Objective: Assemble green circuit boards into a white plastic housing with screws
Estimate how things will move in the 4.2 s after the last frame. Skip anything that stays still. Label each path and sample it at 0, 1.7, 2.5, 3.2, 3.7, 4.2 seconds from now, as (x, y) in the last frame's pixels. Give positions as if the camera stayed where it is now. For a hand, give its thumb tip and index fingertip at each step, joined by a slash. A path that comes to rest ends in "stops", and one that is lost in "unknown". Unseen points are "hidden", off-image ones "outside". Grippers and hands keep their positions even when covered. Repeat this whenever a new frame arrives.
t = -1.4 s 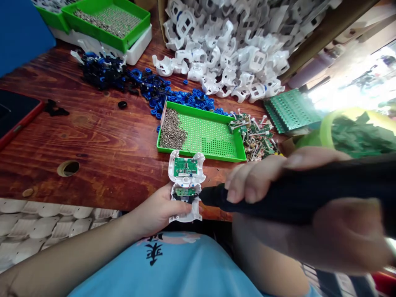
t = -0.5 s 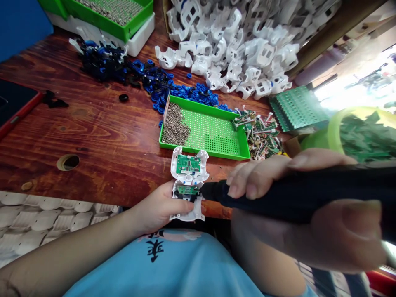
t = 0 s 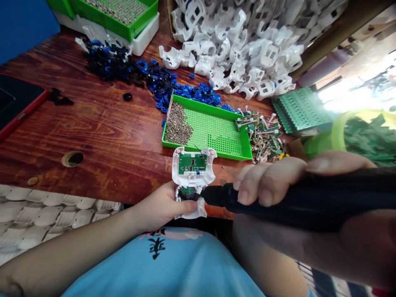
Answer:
white plastic housing with green circuit boards: (192, 182) (193, 180) (209, 196) (208, 200) (216, 205) (207, 203)
black electric screwdriver: (312, 199) (311, 215) (325, 110) stops
left hand: (203, 203)/(206, 184) (205, 203)/(208, 190) (215, 223)/(218, 194) (211, 228)/(218, 207) (203, 232)/(209, 218) (209, 233)/(209, 204)

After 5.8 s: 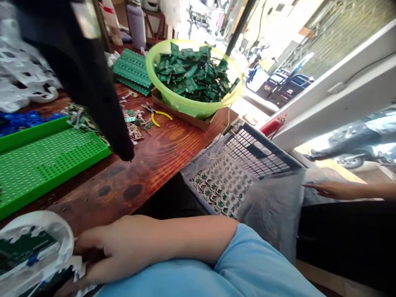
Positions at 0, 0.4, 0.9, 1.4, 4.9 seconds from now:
white plastic housing with green circuit boards: (34, 256) (46, 247) (59, 237) (69, 228) (50, 234)
black electric screwdriver: (84, 66) (84, 66) (161, 60) (148, 76) hidden
right hand: outside/(64, 261) (149, 225)/(146, 208) (179, 110)/(207, 85) (128, 95)/(144, 77) unknown

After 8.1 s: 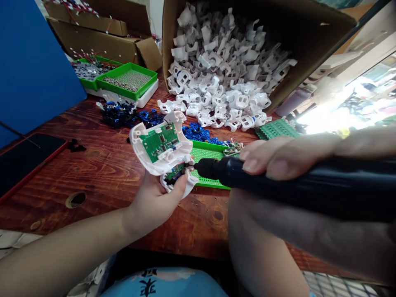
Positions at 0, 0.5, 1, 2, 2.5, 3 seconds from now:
white plastic housing with green circuit boards: (166, 157) (169, 157) (179, 201) (199, 243) (199, 244) (185, 220)
left hand: (187, 172)/(187, 158) (188, 170)/(186, 155) (197, 215)/(193, 199) (217, 278)/(208, 240) (210, 267)/(205, 236) (199, 239)/(197, 216)

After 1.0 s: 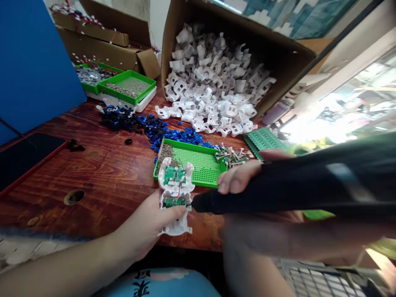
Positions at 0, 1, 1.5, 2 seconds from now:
white plastic housing with green circuit boards: (175, 195) (191, 233) (191, 234) (179, 214)
black electric screwdriver: hidden outside (284, 294) (272, 175)
left hand: (191, 205)/(187, 193) (206, 260)/(199, 232) (201, 251)/(197, 228) (191, 229)/(190, 211)

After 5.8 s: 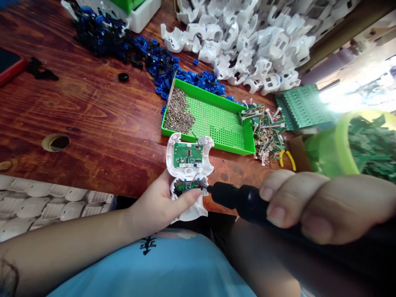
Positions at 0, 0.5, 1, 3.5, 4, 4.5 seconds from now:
black electric screwdriver: hidden hidden (323, 230) hidden (287, 225) (369, 107)
left hand: (201, 188)/(196, 176) (200, 181)/(203, 170) (199, 183)/(207, 179) (204, 186)/(199, 164) (201, 188)/(201, 163) (204, 194)/(201, 177)

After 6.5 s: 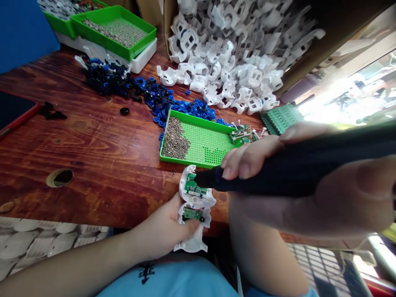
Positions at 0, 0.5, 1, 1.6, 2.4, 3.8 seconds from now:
white plastic housing with green circuit boards: (194, 207) (194, 209) (193, 206) (193, 204) (185, 198) (170, 186)
black electric screwdriver: hidden hidden hidden (286, 96) (339, 113) (300, 109)
left hand: (202, 219)/(201, 198) (203, 222)/(203, 195) (200, 223)/(202, 202) (203, 226)/(205, 199) (196, 214)/(195, 191) (186, 196)/(180, 174)

